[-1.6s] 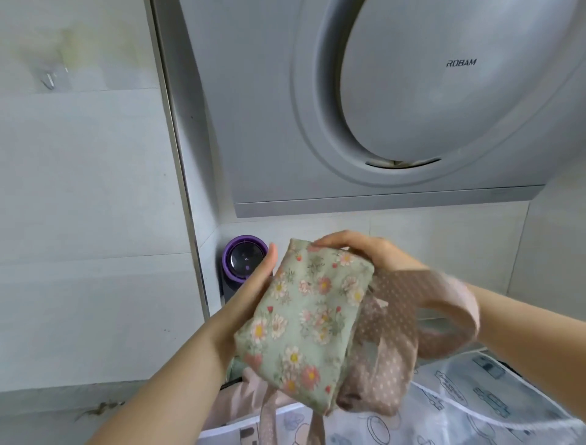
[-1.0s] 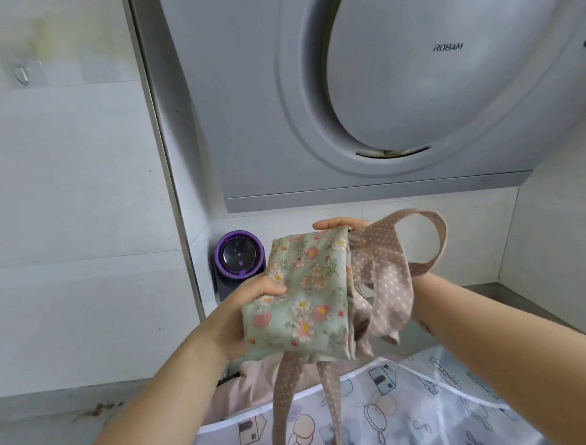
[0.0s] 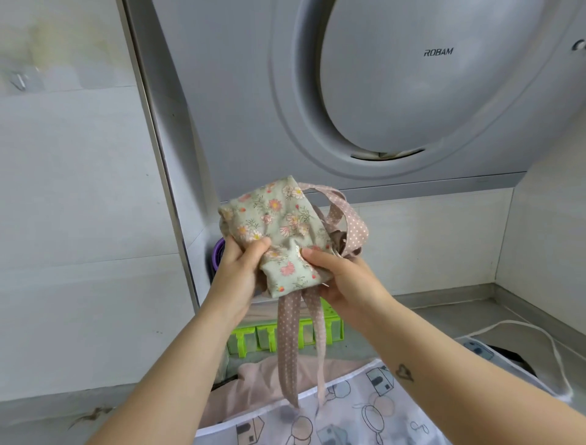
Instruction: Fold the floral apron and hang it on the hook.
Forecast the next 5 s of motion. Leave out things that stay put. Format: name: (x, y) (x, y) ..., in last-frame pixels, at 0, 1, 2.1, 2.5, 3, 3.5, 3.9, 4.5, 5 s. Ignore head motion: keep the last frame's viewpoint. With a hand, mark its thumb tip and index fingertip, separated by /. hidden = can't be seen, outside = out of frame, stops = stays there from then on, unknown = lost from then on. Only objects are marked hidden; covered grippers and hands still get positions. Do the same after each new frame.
floral apron with pink dotted straps: (284, 234) (250, 240) (283, 258) (302, 262) (292, 263) (298, 287) (300, 319) (309, 351) (279, 299)
left hand: (269, 233)/(261, 216) (241, 244)/(241, 231) (274, 267)/(255, 223) (285, 278)/(273, 226) (274, 277)/(253, 223) (278, 298)/(284, 251) (301, 302)/(296, 243) (302, 333)/(291, 324) (249, 299)/(258, 281)
right hand: (298, 254)/(296, 240) (300, 285)/(310, 310) (295, 209)/(285, 226) (325, 200)/(305, 219) (309, 238)/(290, 242) (313, 244)/(297, 249) (292, 278)/(290, 271) (285, 313)/(294, 279) (309, 344)/(297, 311)

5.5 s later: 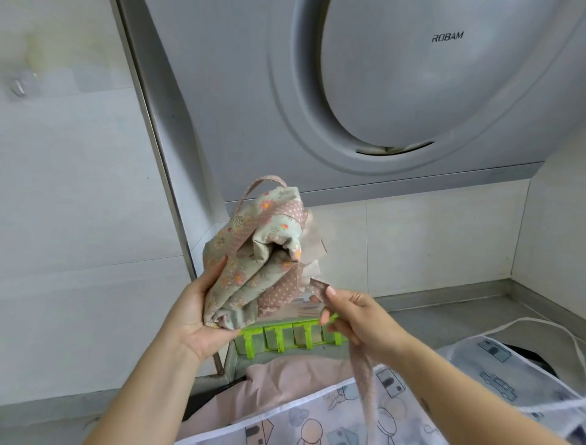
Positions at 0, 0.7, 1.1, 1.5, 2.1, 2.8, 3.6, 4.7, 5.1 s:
floral apron with pink dotted straps: (259, 257) (268, 263) (269, 275) (284, 289) (305, 291) (300, 304) (304, 312) (325, 331) (352, 346)
left hand: (243, 262)/(260, 260) (252, 259)/(261, 253) (254, 275)/(255, 262) (268, 293)/(268, 271) (287, 319)/(281, 304) (271, 307)/(273, 316) (272, 308)/(275, 301) (298, 339)/(292, 347) (311, 366)/(302, 347)
right hand: (324, 289)/(308, 304) (282, 313)/(274, 330) (292, 280)/(283, 306) (319, 242)/(319, 258) (325, 229)/(330, 215) (299, 244)/(301, 256) (290, 239)/(306, 247) (279, 270)/(298, 273) (304, 288)/(306, 295)

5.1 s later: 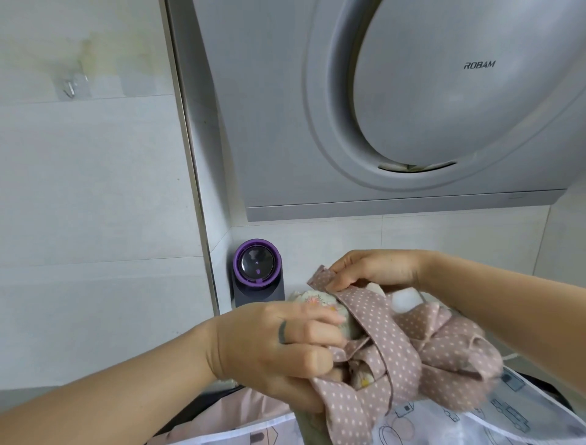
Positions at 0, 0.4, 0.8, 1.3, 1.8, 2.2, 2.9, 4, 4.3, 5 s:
floral apron with pink dotted straps: (375, 358) (318, 241) (291, 244) (262, 249) (304, 243) (301, 252) (279, 264) (300, 251) (291, 247) (286, 242)
left hand: (340, 373)/(330, 354) (292, 255)/(277, 232) (273, 252)/(262, 244) (251, 252)/(248, 248) (287, 250)/(269, 240) (293, 261)/(272, 239) (280, 279)/(262, 261) (320, 278)/(293, 251) (310, 271)/(273, 246) (292, 266)/(265, 241)
right hand: (327, 297)/(327, 304) (336, 282)/(348, 293) (332, 258)/(332, 265) (319, 277)/(322, 276) (326, 255)/(334, 252) (316, 276)/(318, 270) (329, 282)/(333, 283) (333, 235)/(335, 232) (306, 264)/(304, 240) (322, 248)/(313, 233)

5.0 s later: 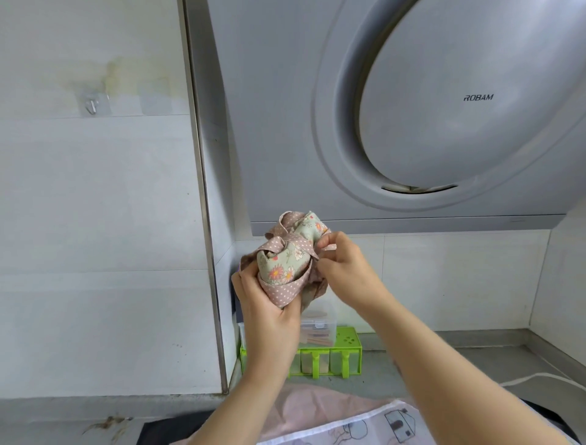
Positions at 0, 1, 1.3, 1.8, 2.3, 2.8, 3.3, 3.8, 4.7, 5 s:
floral apron with pink dotted straps: (291, 259) (282, 251) (289, 249) (296, 248) (330, 287) (335, 302) (337, 306) (337, 308) (329, 309) (327, 315)
left hand: (296, 282)/(272, 258) (300, 258)/(278, 238) (282, 260)/(280, 245) (296, 270)/(267, 236) (268, 289)/(280, 289) (279, 247)/(278, 249) (298, 253)/(301, 252) (307, 260)/(312, 240) (295, 233)/(299, 248) (314, 232)/(322, 240)
right hand: (326, 266)/(318, 251) (302, 252)/(298, 251) (290, 286)/(287, 289) (344, 234)/(316, 244) (341, 290)/(322, 279) (347, 317)/(330, 294) (347, 318)/(329, 293) (353, 315)/(331, 293) (343, 309)/(330, 297) (337, 322)/(324, 308)

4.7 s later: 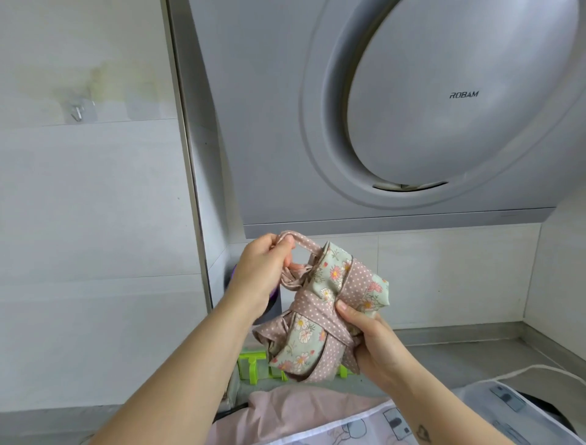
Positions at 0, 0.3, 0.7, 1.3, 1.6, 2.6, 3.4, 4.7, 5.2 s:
floral apron with pink dotted straps: (322, 310) (321, 316) (312, 329) (371, 358) (452, 340) outside outside outside outside
left hand: (286, 235)/(290, 250) (305, 233)/(313, 241) (328, 243)/(336, 253) (341, 321)/(334, 351) (404, 298)/(404, 301) outside outside outside outside
right hand: (336, 310)/(323, 298) (329, 323)/(318, 309) (305, 283)/(307, 254) (398, 264)/(390, 270) (470, 277)/(465, 294) outside outside outside outside

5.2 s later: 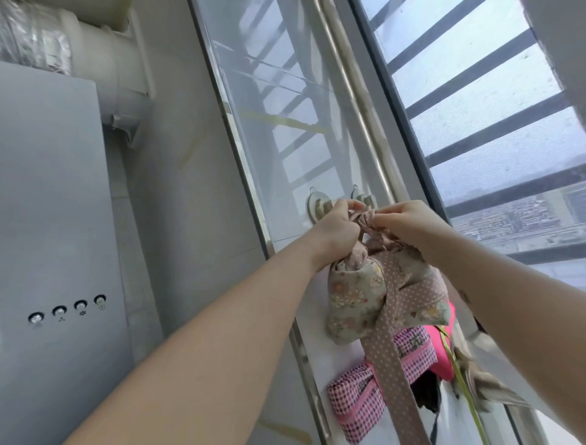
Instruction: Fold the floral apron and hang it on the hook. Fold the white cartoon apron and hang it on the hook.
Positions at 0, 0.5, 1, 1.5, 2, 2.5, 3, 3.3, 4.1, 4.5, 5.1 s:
floral apron with pink dotted straps: (385, 294) (391, 296) (378, 302) (367, 319) (356, 324) (357, 384) hidden hidden hidden hidden hidden
left hand: (347, 229)/(364, 208) (357, 237)/(364, 218) (332, 243)/(340, 230) (384, 328)/(361, 264) (360, 320)/(345, 270) outside unknown
right hand: (369, 221)/(362, 226) (363, 224)/(360, 229) (344, 231)/(349, 240) (363, 251)/(363, 250) (372, 291)/(366, 261) outside/(234, 410) unknown

